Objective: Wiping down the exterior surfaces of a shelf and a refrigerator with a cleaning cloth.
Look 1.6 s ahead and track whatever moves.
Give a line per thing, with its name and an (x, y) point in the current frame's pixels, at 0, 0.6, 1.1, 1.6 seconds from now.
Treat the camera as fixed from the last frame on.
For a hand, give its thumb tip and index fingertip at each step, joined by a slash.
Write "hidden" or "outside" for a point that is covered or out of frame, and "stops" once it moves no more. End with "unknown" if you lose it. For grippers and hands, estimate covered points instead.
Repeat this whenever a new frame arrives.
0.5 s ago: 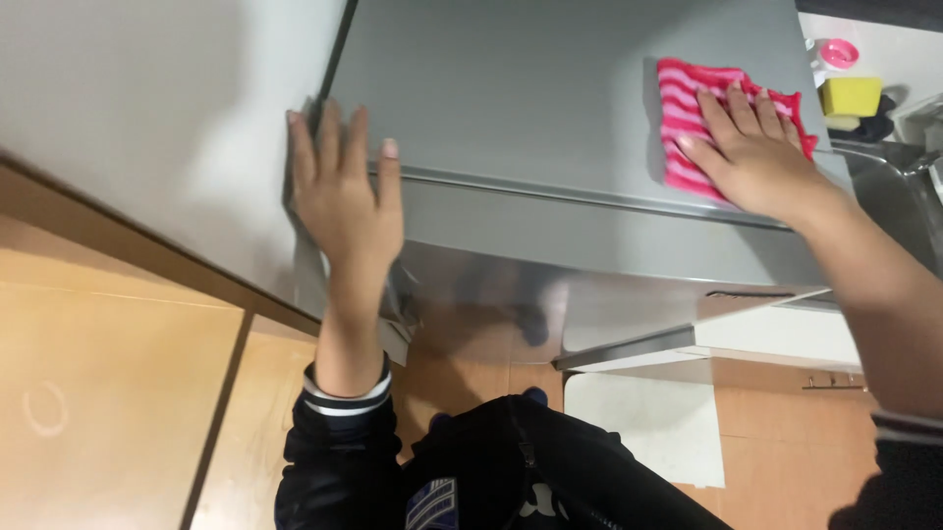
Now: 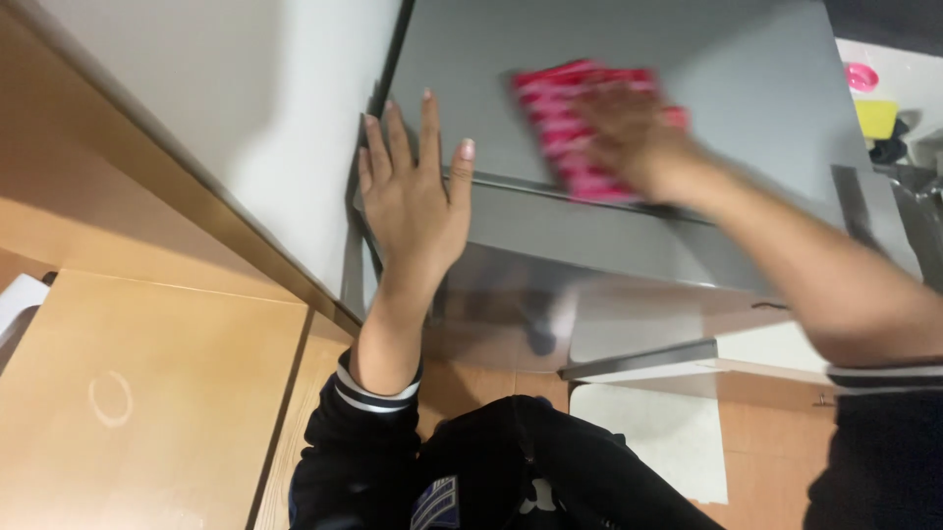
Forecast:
pink striped cleaning cloth: (597, 130) (541, 27) (549, 168) (551, 196)
left hand: (467, 149)/(428, 95) (465, 146)/(427, 84) (466, 167)/(412, 90) (467, 177)/(420, 85)
right hand: (588, 143)/(582, 115) (510, 50)/(520, 40) (532, 195)/(509, 139) (519, 230)/(492, 184)

